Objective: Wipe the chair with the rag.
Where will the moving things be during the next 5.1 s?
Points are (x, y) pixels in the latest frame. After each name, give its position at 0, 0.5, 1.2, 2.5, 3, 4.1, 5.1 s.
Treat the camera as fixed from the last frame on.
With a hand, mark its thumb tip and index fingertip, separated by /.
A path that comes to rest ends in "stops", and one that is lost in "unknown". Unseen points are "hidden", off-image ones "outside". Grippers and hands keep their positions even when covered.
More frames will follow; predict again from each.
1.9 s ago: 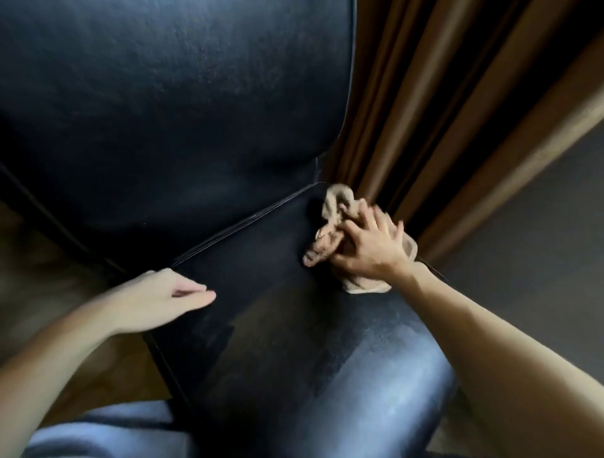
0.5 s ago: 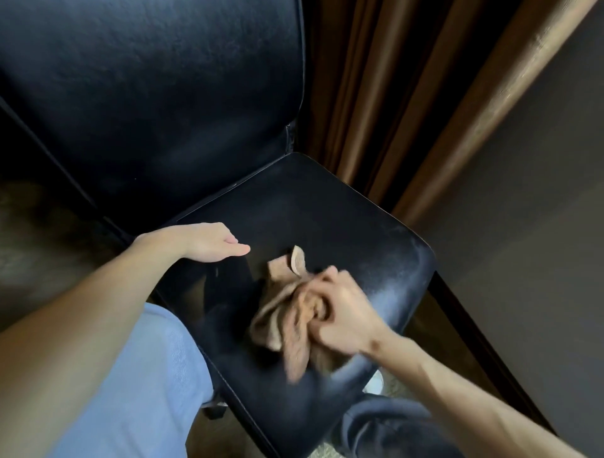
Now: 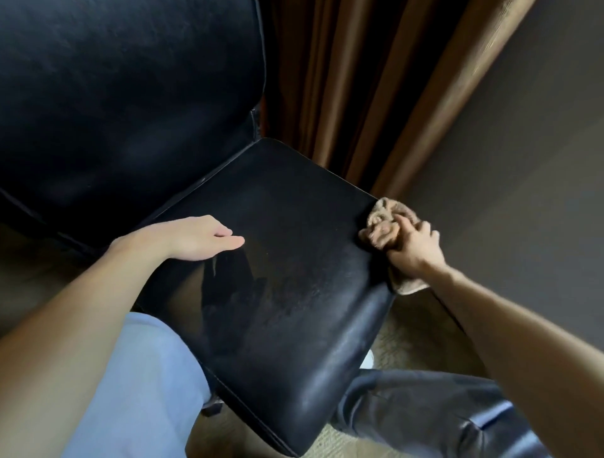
brown rag: (392, 236) (275, 349) (253, 386) (128, 240) hidden hidden hidden
black leather office chair: (222, 189) (222, 189) (222, 189) (222, 189) (222, 189) (94, 225) (188, 306)
left hand: (241, 238)/(227, 247) (242, 239)/(236, 231) (248, 270)/(248, 265) outside unknown
right hand: (392, 255)/(396, 217) (260, 409)/(252, 358) (232, 430)/(224, 383) (131, 207)/(148, 205) unknown

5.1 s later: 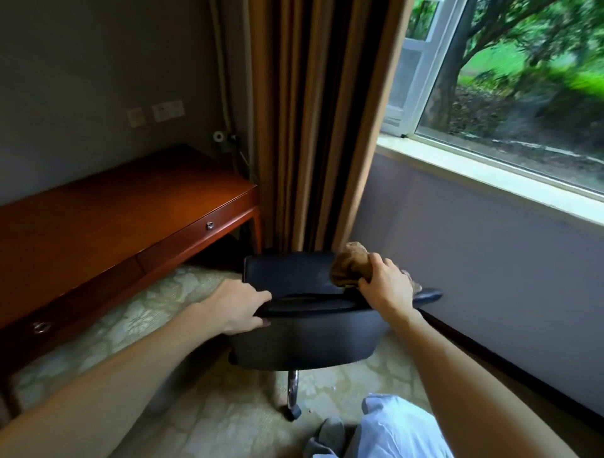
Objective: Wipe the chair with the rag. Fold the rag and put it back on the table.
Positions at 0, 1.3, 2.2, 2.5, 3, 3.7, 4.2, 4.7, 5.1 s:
brown rag: (353, 267) (219, 311) outside outside (19, 264) outside outside outside outside
black leather office chair: (311, 316) (200, 399) outside (25, 436) (38, 359) outside stops
left hand: (270, 319)/(263, 300) outside/(114, 455) outside outside outside outside outside outside outside
right hand: (362, 282)/(369, 260) (228, 321)/(238, 284) outside/(4, 381) outside/(12, 324) (25, 260)/(41, 250) outside outside outside outside

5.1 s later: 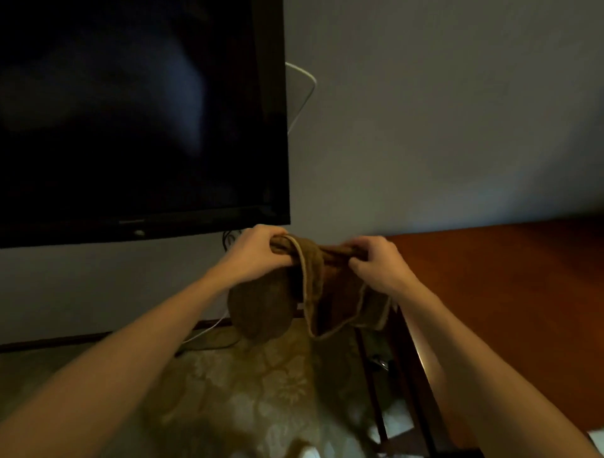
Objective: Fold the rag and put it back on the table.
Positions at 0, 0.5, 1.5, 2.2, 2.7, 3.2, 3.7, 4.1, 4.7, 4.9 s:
brown rag: (307, 285) (352, 249) (529, 242) (541, 274) (601, 227) (599, 222) outside outside outside outside
left hand: (299, 258)/(296, 250) (329, 223)/(321, 229) (560, 192)/(534, 202) (588, 212)/(573, 223) outside (592, 142)/outside (592, 156)/outside (602, 158)/(598, 159) outside outside
right hand: (353, 262)/(339, 251) (454, 221)/(446, 215) outside/(573, 208) outside outside outside outside outside outside outside

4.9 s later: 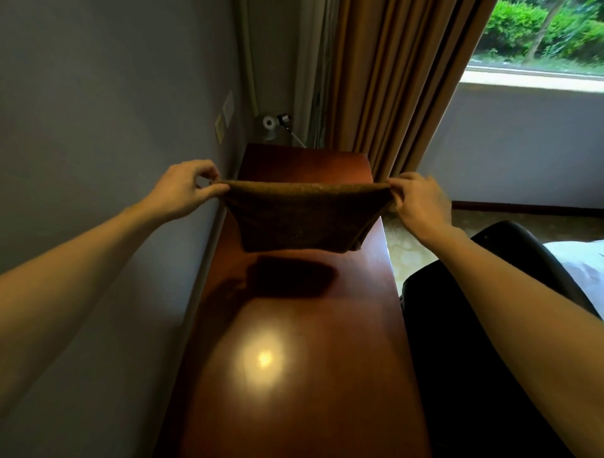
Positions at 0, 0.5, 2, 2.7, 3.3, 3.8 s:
brown rag: (304, 215) (305, 371) (301, 364) (290, 366) (245, 428) (247, 434)
left hand: (227, 188)/(218, 185) (227, 427)/(224, 416) (247, 333)/(243, 332) (273, 403)/(267, 366) outside/(214, 434) outside/(218, 423)
right hand: (391, 186)/(385, 178) (399, 418)/(394, 424) (360, 329)/(362, 330) (310, 386)/(316, 348) outside/(271, 404) (282, 447)/(286, 404)

